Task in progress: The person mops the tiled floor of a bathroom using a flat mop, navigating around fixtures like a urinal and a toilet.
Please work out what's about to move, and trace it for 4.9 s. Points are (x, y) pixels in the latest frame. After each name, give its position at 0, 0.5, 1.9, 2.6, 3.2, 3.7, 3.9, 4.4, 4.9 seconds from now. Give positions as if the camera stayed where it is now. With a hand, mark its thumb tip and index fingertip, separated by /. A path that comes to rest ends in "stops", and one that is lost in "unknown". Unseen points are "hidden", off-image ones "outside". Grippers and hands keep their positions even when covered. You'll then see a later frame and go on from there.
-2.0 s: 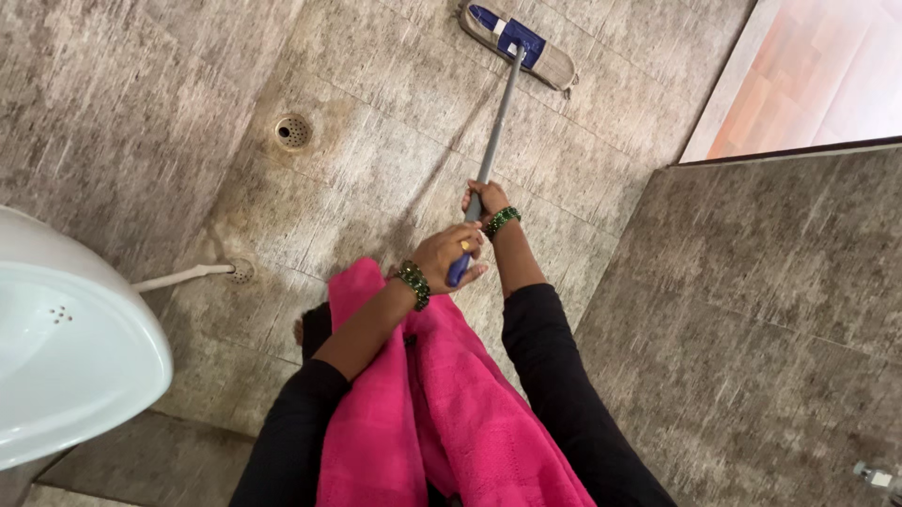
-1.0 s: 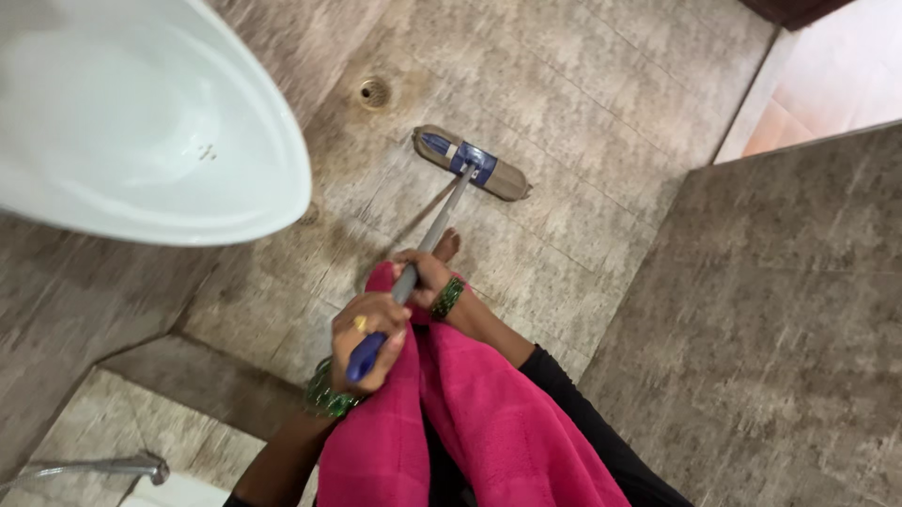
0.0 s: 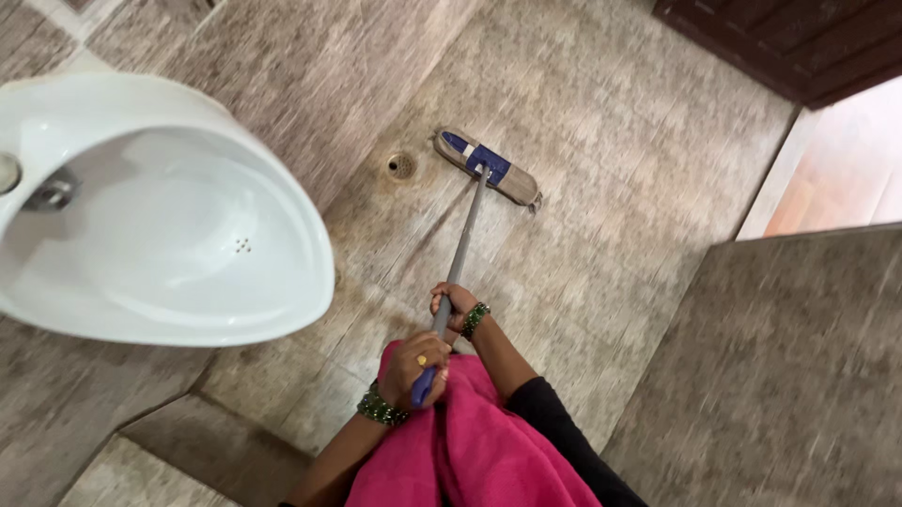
flat mop with grey pole and blue grip: (465, 237) (525, 151) (425, 315) (523, 287) (575, 243) (529, 325) (501, 380) (465, 422) (534, 380)
left hand: (442, 370)/(438, 368) (530, 256)/(526, 249) (340, 438)/(336, 436) (480, 399)/(474, 395) (550, 360)/(551, 342) (465, 450)/(468, 432) outside outside outside
right hand: (434, 289)/(440, 290) (496, 187)/(497, 195) (378, 332)/(378, 335) (475, 316)/(475, 319) (532, 278)/(547, 272) (468, 336)/(467, 338) (425, 395)/(421, 396) (383, 458)/(385, 457) (463, 410)/(465, 407)

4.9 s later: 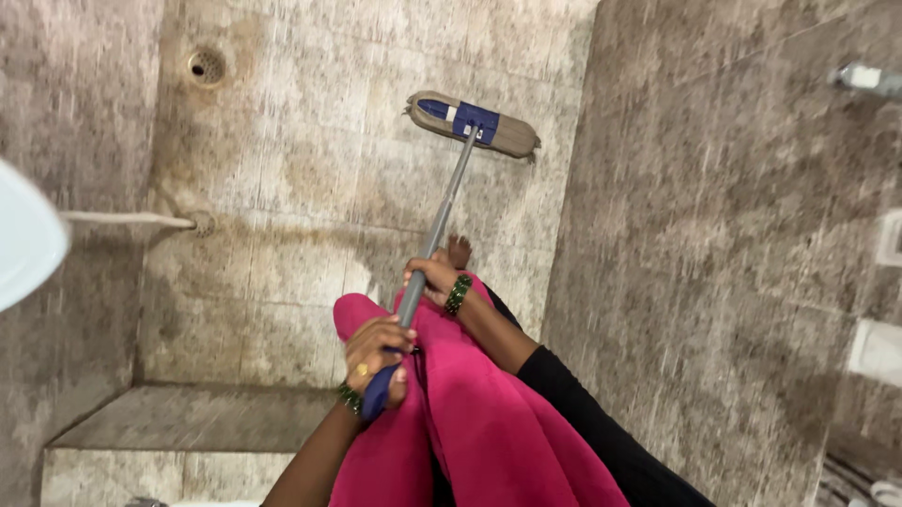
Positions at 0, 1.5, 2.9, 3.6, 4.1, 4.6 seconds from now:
flat mop with grey pole and blue grip: (448, 201) (503, 184) (468, 54) outside (370, 22) (252, 63)
left hand: (404, 358)/(398, 357) (491, 302)/(476, 299) (520, 183)/(503, 186) (523, 69)/(508, 75) (367, 100)/(356, 110) (268, 177)/(242, 191)
right hand: (406, 265)/(410, 262) (467, 213)/(467, 217) (454, 105)/(461, 114) (468, 18)/(469, 29) (369, 79)/(376, 82) (287, 133)/(300, 130)

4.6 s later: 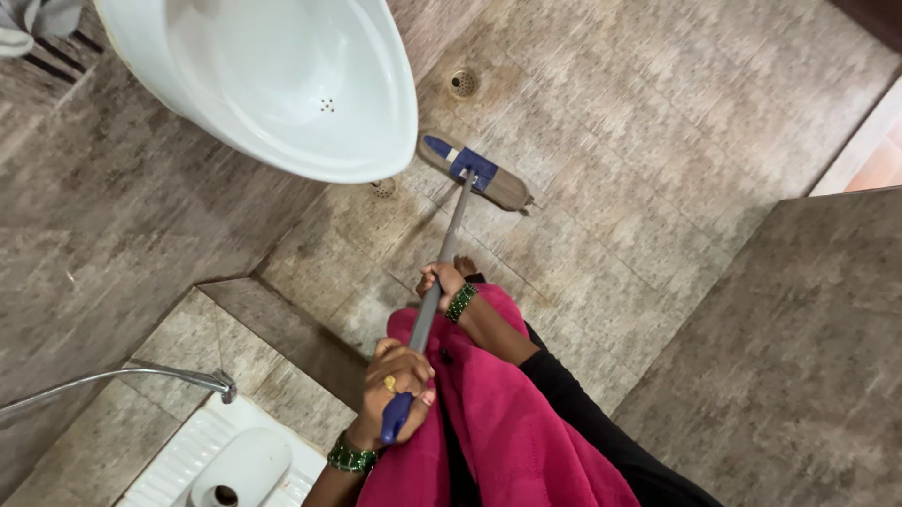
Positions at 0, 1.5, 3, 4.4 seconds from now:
flat mop with grey pole and blue grip: (450, 239) (526, 67) (484, 196) (549, 208)
left hand: (433, 389)/(410, 396) (505, 179)/(495, 169) (437, 297)/(421, 297) (524, 323)/(512, 308)
right hand: (422, 265)/(434, 270) (503, 118)/(507, 121) (441, 243)/(450, 247) (508, 233)/(515, 236)

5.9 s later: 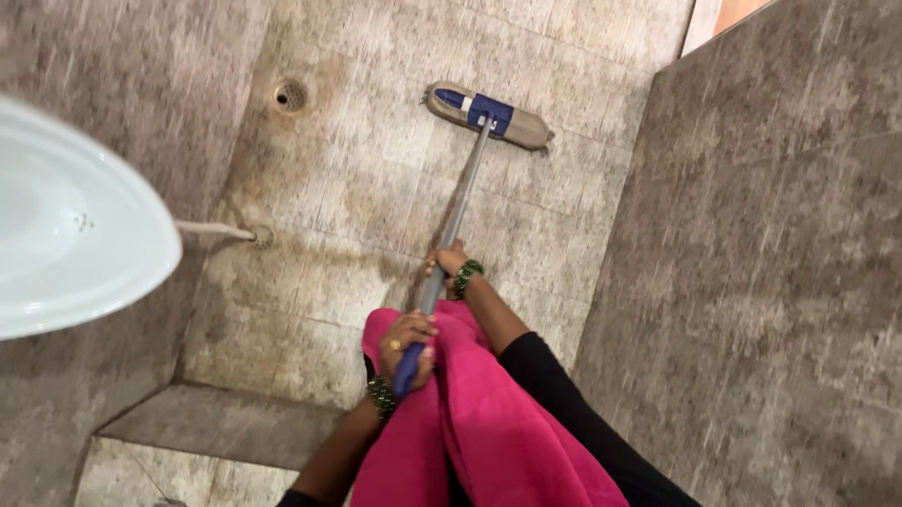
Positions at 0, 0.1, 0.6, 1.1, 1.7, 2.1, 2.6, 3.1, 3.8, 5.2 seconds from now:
flat mop with grey pole and blue grip: (462, 200) (476, 182) (509, 133) (497, 222) (460, 312) (485, 290) (529, 220) (581, 168) (577, 228) (482, 157)
left hand: (428, 344)/(424, 340) (457, 332)/(454, 325) (502, 266)/(500, 261) (465, 341)/(463, 337) (439, 441)/(432, 449) (468, 427)/(460, 436) (521, 347)/(517, 352) (612, 293)/(613, 287) (605, 343)/(607, 325) (494, 303)/(485, 307)
right hand: (432, 255)/(444, 243) (445, 244)/(458, 230) (476, 184)/(481, 185) (457, 238)/(459, 240) (420, 328)/(427, 326) (441, 324)/(457, 315) (481, 269)/(501, 257) (545, 216)/(559, 204) (539, 241)/(539, 256) (456, 213)/(462, 211)

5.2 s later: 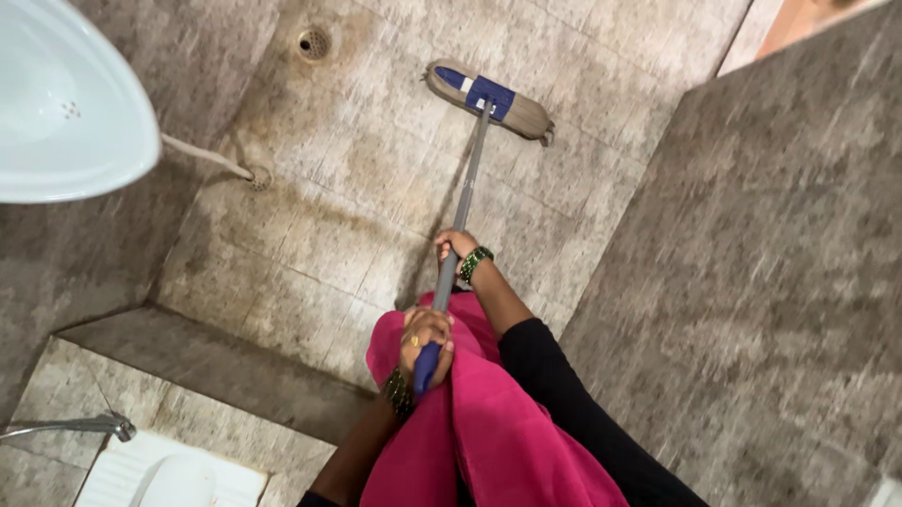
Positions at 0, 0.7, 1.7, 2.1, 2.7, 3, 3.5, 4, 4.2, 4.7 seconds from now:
flat mop with grey pole and blue grip: (468, 187) (539, 135) (408, 136) (403, 98) outside outside outside outside outside outside
left hand: (452, 340)/(442, 343) (537, 260)/(524, 253) (391, 263)/(379, 276) (361, 224)/(350, 229) (414, 87)/(406, 81) (411, 30)/(403, 23) outside (395, 40)/(422, 0) (390, 49)/(408, 2) (417, 122)/(398, 126)
right hand: (436, 238)/(442, 237) (519, 181)/(506, 189) (394, 204)/(399, 206) (381, 174)/(384, 177) (414, 77)/(423, 81) (417, 33)/(421, 35) outside outside/(403, 3) (396, 27)/(404, 33) (408, 150)/(425, 142)

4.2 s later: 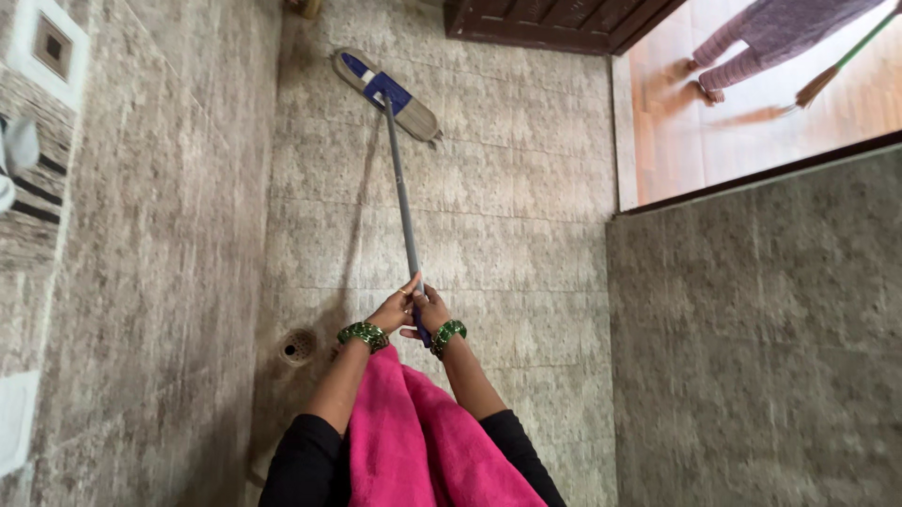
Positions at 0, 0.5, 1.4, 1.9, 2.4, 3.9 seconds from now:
flat mop with grey pole and blue grip: (402, 190) (427, 292) (398, 276) (381, 164) (397, 158) (450, 124)
left hand: (419, 318)/(421, 268) (464, 369)/(439, 363) (449, 348)/(413, 330) (397, 237)/(398, 239) (419, 254)/(419, 249) (488, 217)/(487, 224)
right hand: (416, 294)/(420, 285) (486, 439)/(490, 408) (484, 441)/(481, 396) (393, 278)/(405, 246) (398, 283)/(419, 258) (471, 255)/(480, 246)

